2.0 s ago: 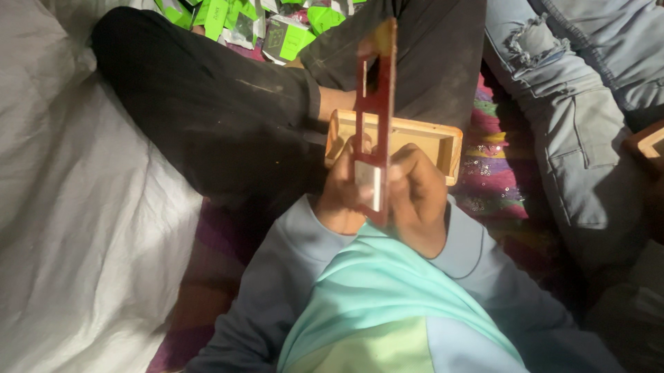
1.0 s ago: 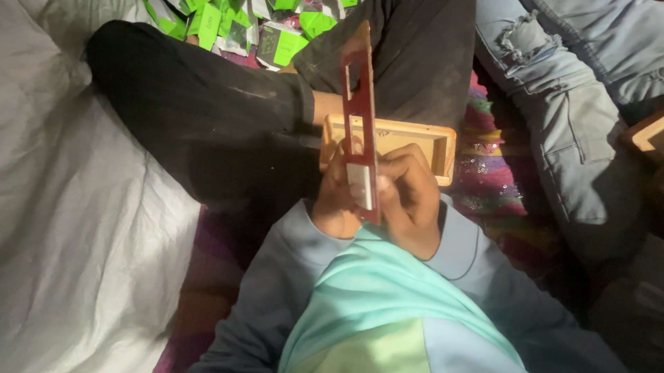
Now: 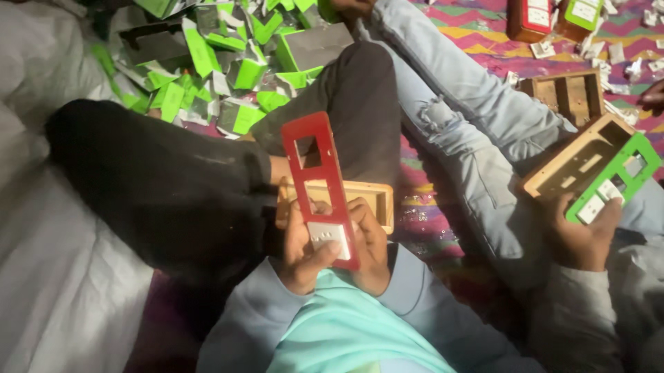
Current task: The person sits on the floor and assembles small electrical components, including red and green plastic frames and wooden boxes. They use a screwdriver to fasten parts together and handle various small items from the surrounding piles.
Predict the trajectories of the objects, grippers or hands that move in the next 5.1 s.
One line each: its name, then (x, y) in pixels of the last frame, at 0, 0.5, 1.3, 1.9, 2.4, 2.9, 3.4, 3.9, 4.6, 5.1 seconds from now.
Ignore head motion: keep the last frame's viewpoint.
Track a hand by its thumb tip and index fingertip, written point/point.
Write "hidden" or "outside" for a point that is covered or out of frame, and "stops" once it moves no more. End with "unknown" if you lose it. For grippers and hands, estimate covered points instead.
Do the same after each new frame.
red faceplate with white socket: (320, 192) (303, 194) (278, 188) (232, 195) (207, 188) (187, 190) (192, 188) (218, 176) (225, 182) (221, 186)
left hand: (333, 248)/(325, 200) (334, 243)/(312, 199) (311, 231)/(278, 186) (281, 245)/(252, 201) (242, 232)/(229, 194) (220, 230)/(215, 187) (222, 215)/(215, 181) (247, 206)/(231, 168) (252, 210)/(230, 177) (234, 167)/(272, 172)
right hand: (623, 189)/(576, 178) (614, 198)/(576, 192) (604, 189)/(583, 189) (526, 236)/(521, 228) (413, 269)/(417, 251) (391, 260)/(397, 237) (397, 235)/(403, 233) (402, 220)/(408, 228) (409, 217)/(413, 226) (414, 207)/(411, 208)

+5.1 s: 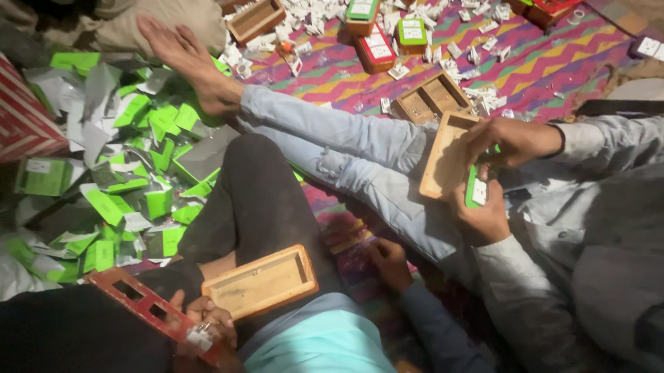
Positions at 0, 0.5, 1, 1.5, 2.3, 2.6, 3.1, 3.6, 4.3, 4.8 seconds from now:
red faceplate with white socket: (161, 316) (155, 309) (196, 283) (205, 284) (235, 280) (240, 283) (236, 282) (244, 273) (246, 271) (240, 279)
shallow rectangular wooden box: (259, 283) (259, 283) (259, 283) (258, 283) (272, 275) (272, 277) (270, 277) (276, 273) (271, 272) (270, 277)
left hand: (168, 291)/(208, 278) (164, 312)/(170, 269) (226, 300)/(200, 276) (234, 301)/(205, 278) (268, 306)/(228, 271) (271, 312)/(230, 275) (268, 310)/(229, 274) (275, 302)/(235, 265) (274, 300)/(237, 261) (269, 306)/(232, 269)
right hand: (361, 243)/(362, 245) (388, 101)/(361, 91) (494, 161)/(474, 169) (489, 158)/(475, 165) (311, 299)/(309, 239) (312, 298)/(308, 239) (312, 298)/(309, 237) (308, 293)/(311, 229) (308, 288)/(307, 224) (310, 296)/(308, 232)

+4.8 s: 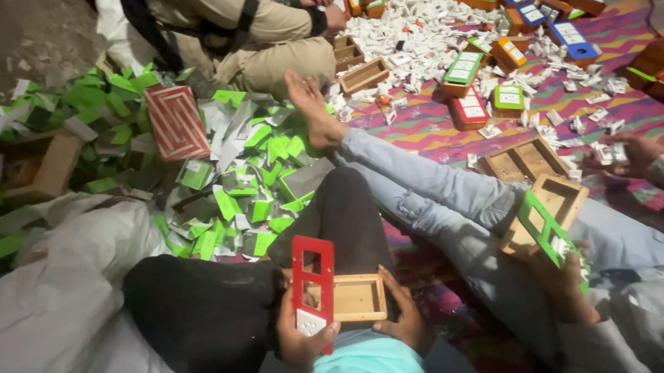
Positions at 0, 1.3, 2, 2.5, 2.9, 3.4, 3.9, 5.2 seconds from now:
red faceplate with white socket: (312, 293) (303, 297) (347, 298) (349, 288) (356, 288) (358, 293) (360, 293) (337, 311)
small white switch: hidden (449, 199) (405, 248) (379, 279) (353, 310) (395, 294) (359, 313) (325, 321)
left hand: (333, 326)/(307, 283) (326, 335)/(299, 289) (353, 322)/(308, 286) (353, 322)/(321, 277) (354, 329)/(331, 278) (358, 327)/(335, 279) (363, 333)/(334, 276) (338, 337)/(316, 300)
right hand: (372, 328)/(380, 267) (420, 251)/(415, 250) (398, 250)/(400, 240) (345, 330)/(345, 301) (354, 322)/(363, 303) (385, 309)/(386, 284) (369, 318)/(349, 296) (469, 291)/(475, 287)

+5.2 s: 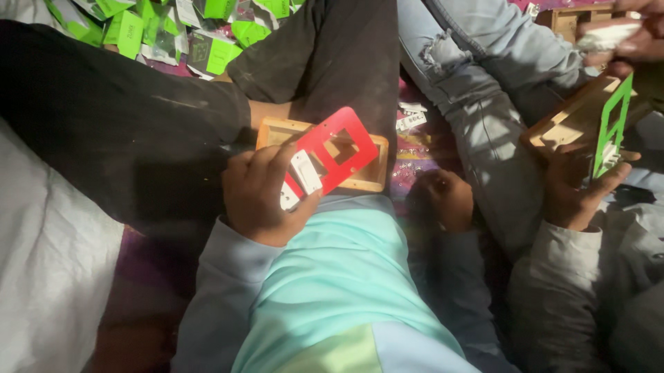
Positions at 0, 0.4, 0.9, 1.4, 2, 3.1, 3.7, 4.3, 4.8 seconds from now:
red faceplate with white socket: (320, 163) (330, 177) (336, 172) (336, 172) (333, 168) (328, 185) (313, 186) stops
small white switch: (306, 172) (318, 186) (319, 182) (320, 179) (322, 180) (322, 192) (308, 189) stops
left hand: (313, 190)/(296, 145) (325, 208)/(310, 170) (326, 198)/(307, 167) (324, 193)/(307, 166) (323, 194)/(310, 168) (315, 197)/(313, 172) (305, 198)/(305, 174) (303, 206)/(303, 184) (312, 202)/(311, 180)
right hand: (453, 167)/(459, 164) (417, 167)/(419, 166) (418, 167)/(421, 161) (438, 167)/(437, 165) (341, 179)/(338, 172) (324, 187)/(337, 161) (532, 152)/(540, 134) (537, 157)/(549, 130) (544, 158)/(551, 131)

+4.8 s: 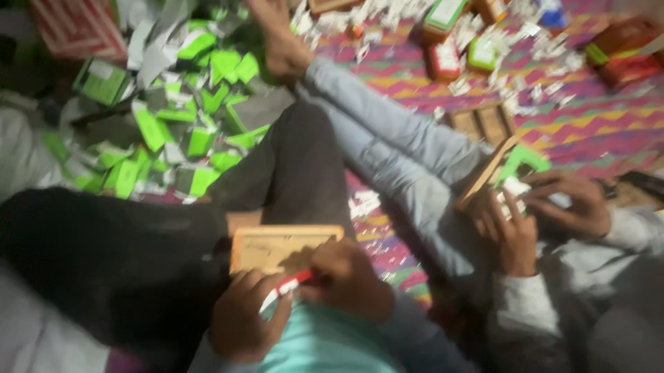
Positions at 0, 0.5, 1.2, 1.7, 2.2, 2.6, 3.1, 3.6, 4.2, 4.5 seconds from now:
red faceplate with white socket: (293, 283) (306, 285) (250, 240) (275, 242) (287, 251) (292, 252) (301, 256) stops
small white switch: (287, 286) (289, 298) (245, 265) (271, 265) (278, 272) (282, 275) (290, 280) (290, 279) (292, 281) (294, 283)
orange-handled screwdriver: hidden hidden hidden (370, 273) (336, 280) (329, 297) (335, 299) (336, 299) (337, 302) (340, 304)
left hand: (289, 295)/(285, 275) (286, 305)/(287, 292) (228, 271)/(224, 263) (265, 272)/(265, 261) (278, 280)/(272, 270) (282, 281)/(275, 271) (289, 286)/(285, 273) stops
right hand: (483, 221)/(480, 198) (489, 220)/(480, 202) (466, 236)/(460, 227) (378, 266)/(361, 248) (337, 292)/(337, 269) (332, 306)/(328, 289) (339, 309)/(334, 291) (338, 310)/(336, 293) (339, 312)/(336, 295) (344, 313)/(341, 296)

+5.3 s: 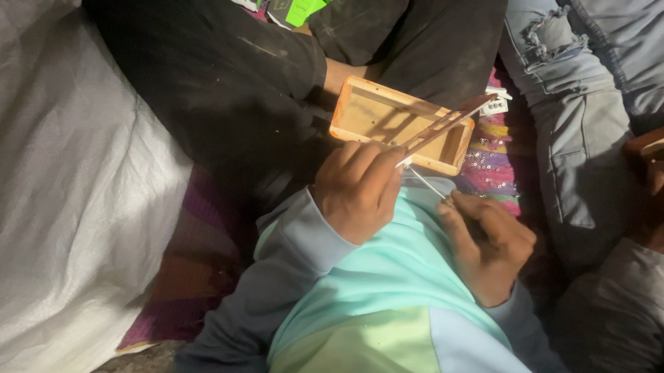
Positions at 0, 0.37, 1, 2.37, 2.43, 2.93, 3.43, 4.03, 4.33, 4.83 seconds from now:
red faceplate with white socket: (427, 139) (429, 139) (428, 138) (409, 128) (408, 128) (402, 129) (396, 129) (417, 130) (422, 134) (425, 141)
small white switch: (405, 163) (407, 163) (409, 160) hidden hidden hidden (377, 149) (398, 153) (403, 156) hidden
orange-handled screwdriver: (448, 202) (449, 203) (438, 202) hidden hidden hidden hidden (431, 192) (437, 199) (440, 201)
left hand: (399, 168)/(403, 150) (400, 168)/(405, 151) (401, 166)/(407, 147) (403, 146)/(407, 129) unknown
right hand: (443, 205)/(454, 195) (441, 209)/(457, 199) (435, 207)/(442, 195) (633, 161)/(652, 138) (633, 159)/(653, 135) (624, 161)/(647, 149) (621, 154)/(640, 135) (432, 196)/(435, 184) (434, 206)/(445, 194) (434, 209)/(439, 196)

